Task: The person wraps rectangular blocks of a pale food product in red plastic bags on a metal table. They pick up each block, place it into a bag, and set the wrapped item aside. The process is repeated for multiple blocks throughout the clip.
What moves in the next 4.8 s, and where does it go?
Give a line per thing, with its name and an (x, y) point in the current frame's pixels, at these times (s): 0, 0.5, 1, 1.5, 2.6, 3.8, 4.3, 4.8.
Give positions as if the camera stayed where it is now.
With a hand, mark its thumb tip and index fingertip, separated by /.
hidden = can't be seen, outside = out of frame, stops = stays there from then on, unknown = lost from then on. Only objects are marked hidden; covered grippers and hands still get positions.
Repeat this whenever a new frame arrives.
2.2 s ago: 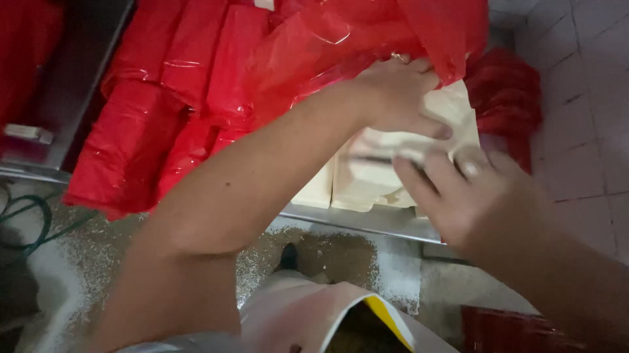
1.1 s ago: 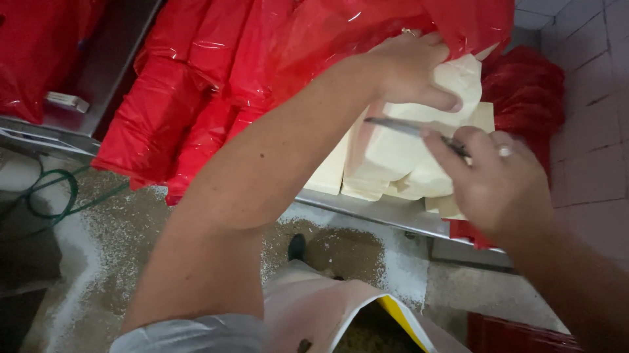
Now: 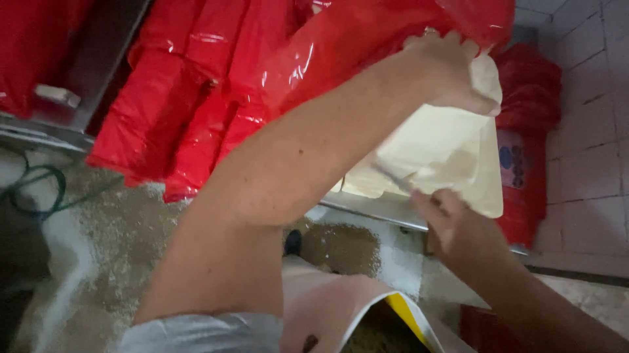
small knife with dark handle: (401, 183) (377, 184) (397, 216) hidden (425, 213) stops
pale cheese block: (432, 123) (430, 123) (422, 112) (394, 102) (432, 131) (406, 178) (417, 150) (422, 130)
red plastic bag: (374, 39) (372, 34) (319, 49) (356, 9) (290, 66) (326, 119) (378, 49) (424, 73)
left hand: (497, 112)/(475, 44) (497, 114)/(474, 47) (474, 98)/(453, 45) (393, 95)/(363, 66) (311, 68)/(308, 70) (349, 217)/(374, 141) (405, 155)/(424, 111) (393, 142)/(397, 95)
right hand: (430, 220)/(415, 188) (398, 212)/(387, 191) (414, 222)/(403, 213) (416, 218)/(410, 205) (461, 179)/(502, 94) (408, 227)/(436, 173) (424, 107)/(417, 77) (439, 170)/(463, 115)

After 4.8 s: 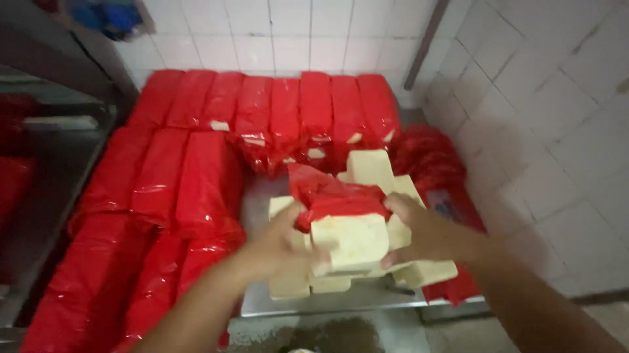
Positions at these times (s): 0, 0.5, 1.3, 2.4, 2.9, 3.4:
pale cheese block: (349, 240) (330, 227) (331, 227) (252, 299) (155, 290) (161, 279)
red plastic bag: (334, 196) (330, 192) (328, 194) (251, 291) (154, 282) (160, 271)
left hand: (326, 263)/(318, 221) (326, 275)/(313, 254) (347, 265)/(316, 220) (216, 328)/(220, 297) (99, 349)/(104, 327) outside/(89, 347)
right hand: (376, 268)/(379, 214) (361, 270)/(358, 264) (339, 272)/(351, 200) (242, 311)/(240, 300) (135, 312)/(140, 306) (116, 292)/(159, 267)

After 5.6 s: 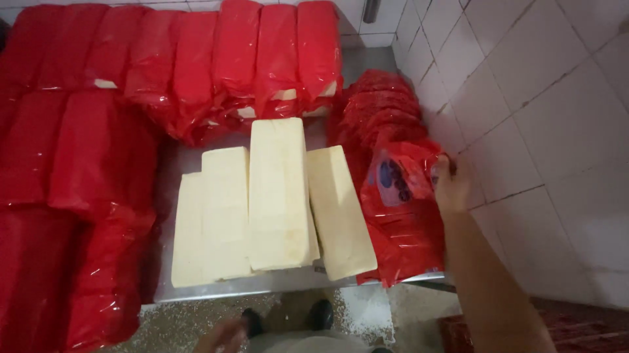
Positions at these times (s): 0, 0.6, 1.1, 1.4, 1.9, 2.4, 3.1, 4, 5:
pale cheese block: (279, 193) (279, 193) (279, 193) (279, 193) (279, 193) (279, 193) (277, 165) (220, 211) (265, 194)
red plastic bag: (405, 206) (354, 285) (354, 316) (355, 324) (343, 295) (160, 336) (126, 186) (175, 145) (153, 214)
left hand: (242, 334)/(245, 320) (327, 295)/(328, 302) (353, 352)/(339, 325) (333, 340)/(327, 333) (301, 325)/(300, 309) outside (237, 134)/(254, 135) (158, 182)/(184, 167) (208, 170)/(210, 173)
right hand: (442, 156)/(440, 159) (397, 268)/(405, 281) (359, 320)/(365, 316) (369, 339)/(365, 308) (382, 302)/(370, 291) (334, 255)/(329, 244) (290, 149)/(295, 118) (288, 276)/(287, 227) (315, 195)/(318, 187)

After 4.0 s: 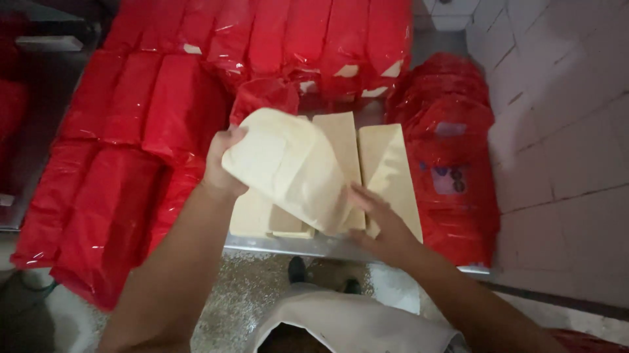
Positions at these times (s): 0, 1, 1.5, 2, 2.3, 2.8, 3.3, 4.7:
pale cheese block: (288, 169) (332, 158) (418, 176) (425, 174) (419, 176) (418, 179) (423, 167) (349, 200)
red plastic bag: (263, 100) (244, 155) (293, 120) (311, 118) (326, 114) (336, 114) (334, 116) (343, 144)
left hand: (247, 131)/(267, 122) (295, 122)/(293, 127) (436, 140)/(418, 103) (446, 139)/(426, 113) (474, 130)/(454, 102) (481, 109)/(457, 103) (466, 120)/(452, 95) (309, 241)/(295, 179)
right hand: (344, 234)/(348, 190) (383, 161)/(387, 154) (585, 282)/(582, 287) unknown

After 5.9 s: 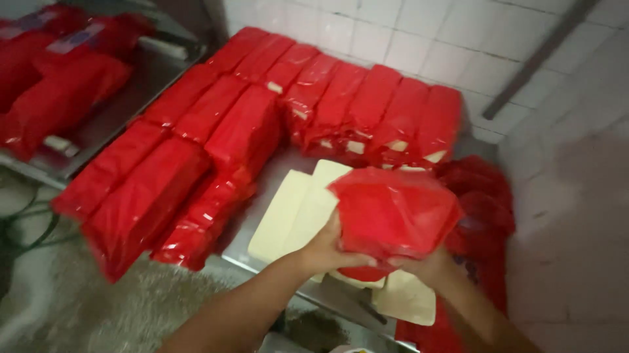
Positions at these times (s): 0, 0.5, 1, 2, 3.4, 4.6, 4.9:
pale cheese block: (385, 230) (347, 230) (206, 233) (188, 205) stops
red plastic bag: (393, 216) (352, 216) (205, 237) (184, 211) stops
red plastic bag: (467, 289) (467, 289) (467, 289) (467, 289) (493, 282) (495, 301) (483, 260)
left hand: (378, 268)/(365, 198) (316, 269)/(321, 216) (175, 226)/(172, 219) (245, 260)/(244, 231) (426, 291)/(433, 291) (409, 296)/(407, 283) (384, 264)/(403, 260)
right hand: (390, 268)/(393, 223) (343, 264)/(338, 241) (194, 228)/(185, 229) (457, 317)/(464, 308) (468, 304)/(473, 320) (502, 327)/(501, 332) (473, 300)/(463, 284)

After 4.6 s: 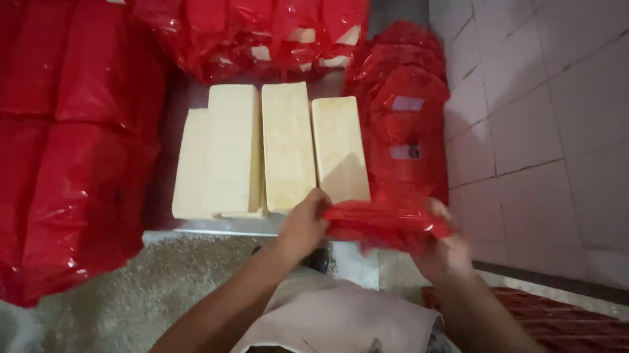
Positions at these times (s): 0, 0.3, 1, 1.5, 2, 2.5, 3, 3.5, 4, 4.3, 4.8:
pale cheese block: (340, 150) (340, 150) (340, 150) (342, 162) (358, 189) (343, 117) (249, 100) (247, 93) (245, 90) (249, 94) (250, 95)
red plastic bag: (385, 224) (317, 213) (177, 192) (199, 208) (264, 182) (208, 129) (125, 138) (122, 130) (123, 124) (126, 130) (123, 132)
left hand: (334, 220)/(332, 206) (264, 220)/(290, 204) (242, 213)/(240, 209) (271, 232)/(257, 223) (357, 197)/(338, 167) (310, 62)/(278, 50) (178, 36)/(180, 45) (166, 36)/(173, 39) (166, 41)/(156, 45) (165, 43)/(161, 44) (167, 48)/(171, 44)
right hand: (424, 221)/(424, 225) (390, 206)/(382, 191) (394, 201)/(397, 194) (364, 198)/(365, 191) (377, 234)/(382, 167) (334, 161)/(361, 69) (273, 104)/(278, 71) (289, 153)/(297, 111) (285, 144)/(293, 98) (283, 146)/(296, 98) (281, 156)/(297, 104)

